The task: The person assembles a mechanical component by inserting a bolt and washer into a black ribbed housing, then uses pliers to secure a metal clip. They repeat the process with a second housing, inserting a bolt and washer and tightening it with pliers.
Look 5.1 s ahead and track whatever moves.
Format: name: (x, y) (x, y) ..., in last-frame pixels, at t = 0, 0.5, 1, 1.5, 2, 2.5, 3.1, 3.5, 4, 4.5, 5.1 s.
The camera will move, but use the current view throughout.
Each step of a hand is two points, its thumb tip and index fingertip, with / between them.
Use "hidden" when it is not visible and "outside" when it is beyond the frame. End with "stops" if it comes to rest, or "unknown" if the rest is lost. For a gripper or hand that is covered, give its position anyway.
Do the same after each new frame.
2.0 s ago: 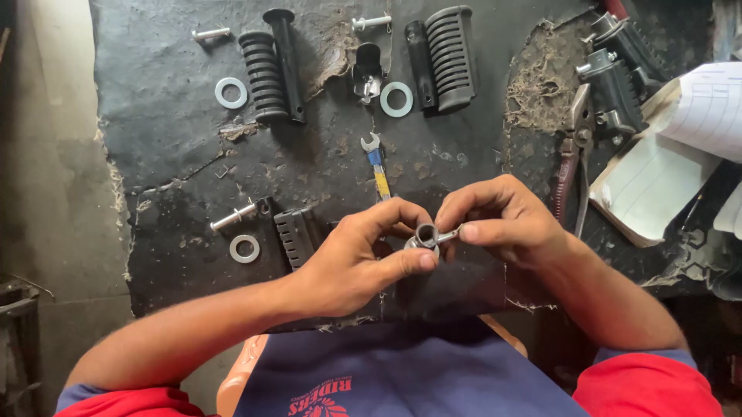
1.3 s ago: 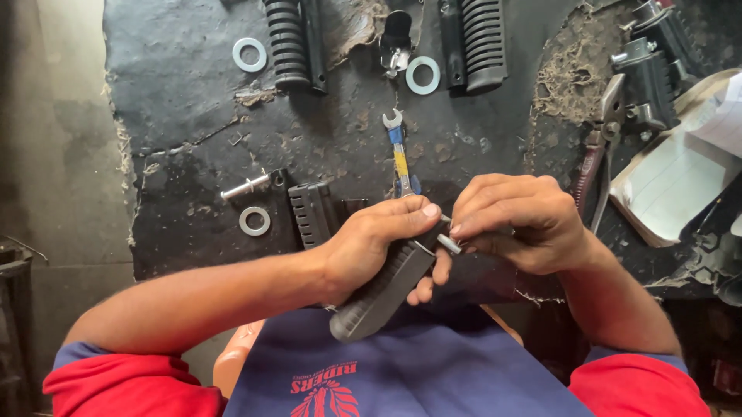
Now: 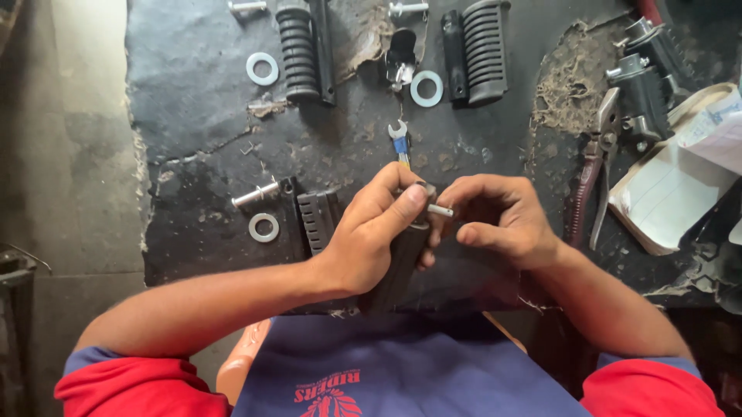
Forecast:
black ribbed rubber footrest with metal shaft: (398, 264) (401, 259) (437, 221) (460, 246) (463, 246) (463, 241) (444, 219) (447, 234) (459, 220) (506, 209) (481, 238)
silver pivot bolt: (439, 211) (431, 207) (450, 209) (450, 215) (450, 221) (451, 207) (435, 188) (433, 186) (432, 182) (434, 172) (433, 173)
small silver washer: (419, 226) (415, 221) (441, 220) hidden hidden hidden (432, 200) (431, 202) (456, 191) (492, 199) (459, 208)
black metal mounting bracket: (422, 192) (417, 190) (428, 195) hidden hidden hidden (365, 258) stops
left hand: (417, 187)/(423, 202) (408, 184)/(422, 197) (434, 206)/(453, 163) (440, 241)/(464, 223) (442, 244)/(456, 212) (447, 223)/(454, 184) (422, 204)/(435, 175) (420, 203)/(433, 178) (424, 194)/(426, 152) (427, 179)/(430, 158) (423, 185)/(432, 154)
right hand: (463, 236)/(445, 207) (438, 219)/(436, 219) (464, 217)/(463, 217) (461, 230)/(462, 229) (462, 225)/(460, 223) (463, 215)/(459, 211) (470, 171)/(479, 166) (480, 191)/(491, 154) (450, 224)/(450, 170) (488, 219)/(495, 177) (474, 165)/(479, 156)

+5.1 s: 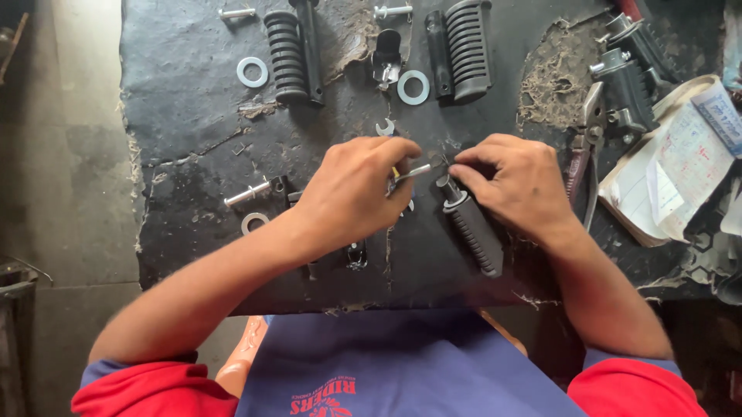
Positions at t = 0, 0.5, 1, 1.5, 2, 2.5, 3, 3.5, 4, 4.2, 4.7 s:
black ribbed rubber footrest with metal shaft: (473, 232) (473, 232) (473, 232) (473, 232) (473, 232) (473, 232) (473, 232) (473, 232) (473, 232) (463, 215) (449, 207)
silver pivot bolt: (415, 173) (424, 183) (422, 181) (423, 184) (424, 187) (424, 188) (423, 187) (425, 186) (422, 170) (418, 170) (411, 168)
small silver washer: (456, 202) (456, 202) (456, 202) (456, 202) (456, 202) (456, 202) (456, 202) (456, 202) (456, 202) (445, 198) (453, 153)
tiny metal cotter clip: (448, 156) (441, 167) (434, 179) (431, 177) (435, 177) (430, 178) (428, 178) (427, 184) hidden hidden hidden
left hand: (407, 184)/(414, 154) (412, 191)/(419, 176) (415, 197)/(421, 179) (418, 201)/(423, 182) (417, 205)/(422, 186) (417, 205)/(422, 185) (418, 205)/(423, 183) (397, 211)/(417, 183) (408, 199)/(409, 186) (404, 178)/(411, 159) (425, 276)/(430, 170)
right hand: (456, 164)/(461, 156) (450, 154)/(457, 147) (440, 191)/(440, 171) (431, 182)/(433, 168) (447, 168)/(445, 166) (436, 178)/(441, 167) (431, 179)/(439, 172) (434, 192)/(436, 185) (459, 194)/(465, 156) (448, 234)/(467, 189) (470, 195)/(441, 173)

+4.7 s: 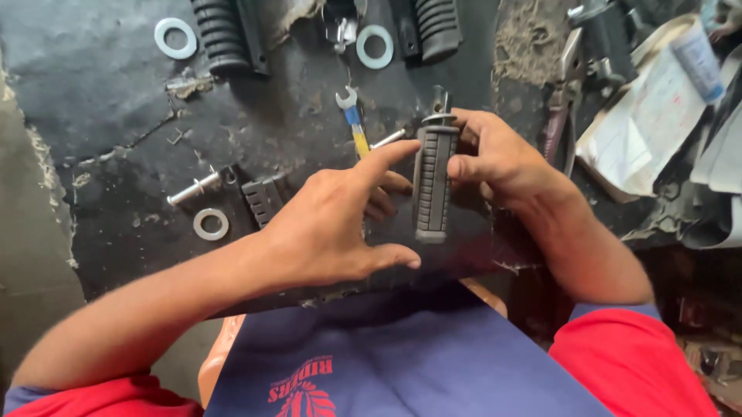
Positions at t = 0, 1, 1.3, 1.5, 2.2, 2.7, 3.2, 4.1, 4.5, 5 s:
black ribbed rubber footrest with metal shaft: (435, 183) (426, 179) (425, 183) (423, 182) (442, 174) (441, 175) (440, 181) (444, 176) (414, 209) (408, 217)
small silver washer: (438, 118) (426, 121) (425, 125) (423, 124) (452, 119) (445, 127) (438, 130) (450, 119) (416, 178) (416, 190)
left hand: (411, 263)/(413, 141) (423, 242)/(397, 128) (426, 246)/(396, 129) (424, 245)/(398, 129) (437, 235)/(407, 201) (430, 249)/(445, 187) (422, 258)/(467, 229) (431, 250)/(411, 208) (421, 234)/(401, 200) (414, 249)/(391, 226)
right hand: (459, 168)/(424, 140) (449, 168)/(411, 132) (450, 172)/(407, 135) (449, 170)/(408, 136) (459, 177)/(430, 136) (457, 185)/(425, 149) (458, 191)/(421, 158) (467, 183)/(432, 147) (449, 207)/(436, 172) (427, 203)/(419, 184)

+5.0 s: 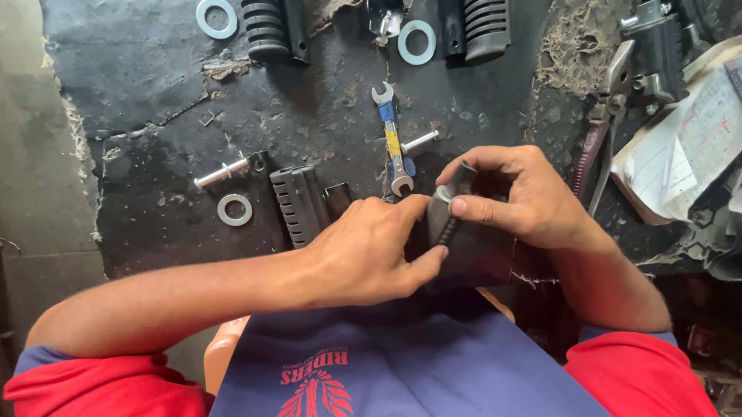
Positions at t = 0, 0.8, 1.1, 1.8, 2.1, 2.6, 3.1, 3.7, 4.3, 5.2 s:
black ribbed rubber footrest with metal shaft: (441, 222) (434, 235) (440, 232) (436, 239) (446, 233) (450, 236) (455, 234) (444, 250) (423, 271) (435, 222)
small silver washer: (446, 195) (453, 214) (498, 149) (466, 154) (469, 142) stops
left hand: (439, 255)/(416, 228) (428, 271)/(394, 242) (428, 268)/(404, 235) (433, 244)/(443, 246) (443, 260)/(438, 231) (466, 263)/(448, 240) (464, 271)/(434, 238) (462, 265)/(461, 248) (472, 241)/(432, 276) (456, 237)/(416, 242)
right hand: (456, 208)/(448, 188) (462, 227)/(455, 200) (491, 169)/(491, 139) (480, 138)/(482, 128) (469, 177)/(448, 177) (476, 194)/(463, 190) (488, 210)/(463, 197) (479, 175)/(446, 187) (476, 195)/(471, 180) (480, 167)/(473, 160)

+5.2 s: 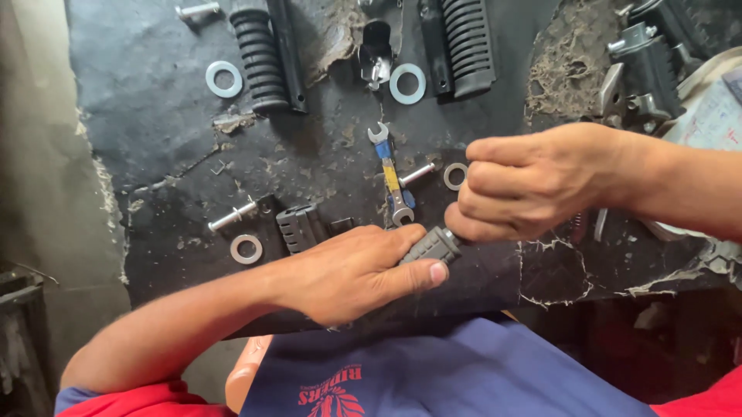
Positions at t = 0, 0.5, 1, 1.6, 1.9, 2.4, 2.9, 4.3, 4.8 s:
black ribbed rubber footrest with metal shaft: (422, 255) (427, 244) (447, 257) (448, 295) (436, 264) (436, 262) (416, 228) (405, 215) (405, 205)
pliers with dark red handle: (610, 110) (610, 110) (610, 110) (610, 110) (610, 110) (610, 110) (611, 148) (491, 262) (493, 239)
left hand: (440, 270)/(406, 273) (435, 214)/(435, 243) (453, 287)/(447, 256) (455, 310)/(436, 292) (422, 271)/(404, 252) (422, 271)/(404, 253) (387, 229)/(383, 224) (371, 221)/(363, 217) (375, 218)/(366, 210)
right hand: (463, 201)/(456, 194) (496, 224)/(478, 190) (491, 224)/(474, 208) (566, 292)/(514, 319) (612, 228)/(530, 254) (594, 288)/(536, 282) (568, 197)/(612, 193) (494, 374)/(468, 257) (491, 323)/(524, 216)

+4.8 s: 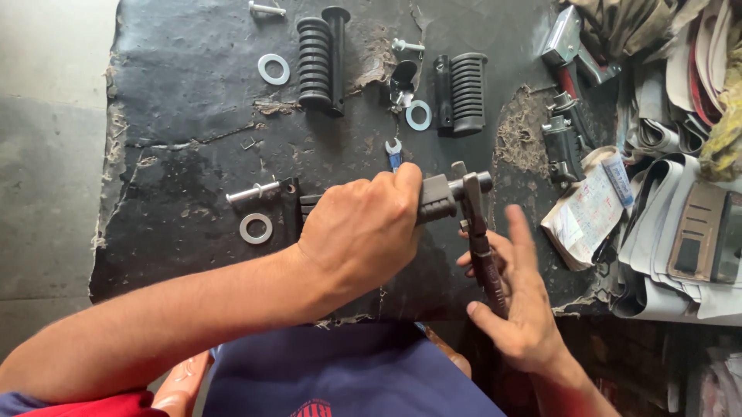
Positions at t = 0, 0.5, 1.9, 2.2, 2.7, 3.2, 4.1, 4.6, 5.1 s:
black ribbed rubber footrest with metal shaft: (429, 198) (436, 220) (429, 199) (420, 199) (422, 205) (451, 243) (449, 234) (448, 287) (453, 271)
pliers with dark red handle: (479, 237) (494, 246) (477, 243) (472, 248) (525, 225) (573, 211) stops
left hand: (401, 209)/(395, 201) (413, 244)/(418, 226) (411, 218)/(400, 198) (412, 222)/(397, 206) (400, 215)/(393, 200) (420, 211)/(421, 210) (424, 204)/(423, 202) (436, 244)/(431, 245) (451, 216)/(423, 233)
right hand: (478, 305)/(503, 219) (489, 291)/(489, 230) (470, 312)/(459, 235) (494, 334)/(460, 252) (513, 287)/(512, 245) (472, 291)/(468, 253) (458, 247)/(468, 234) (456, 292)/(453, 300) (467, 276)/(456, 301)

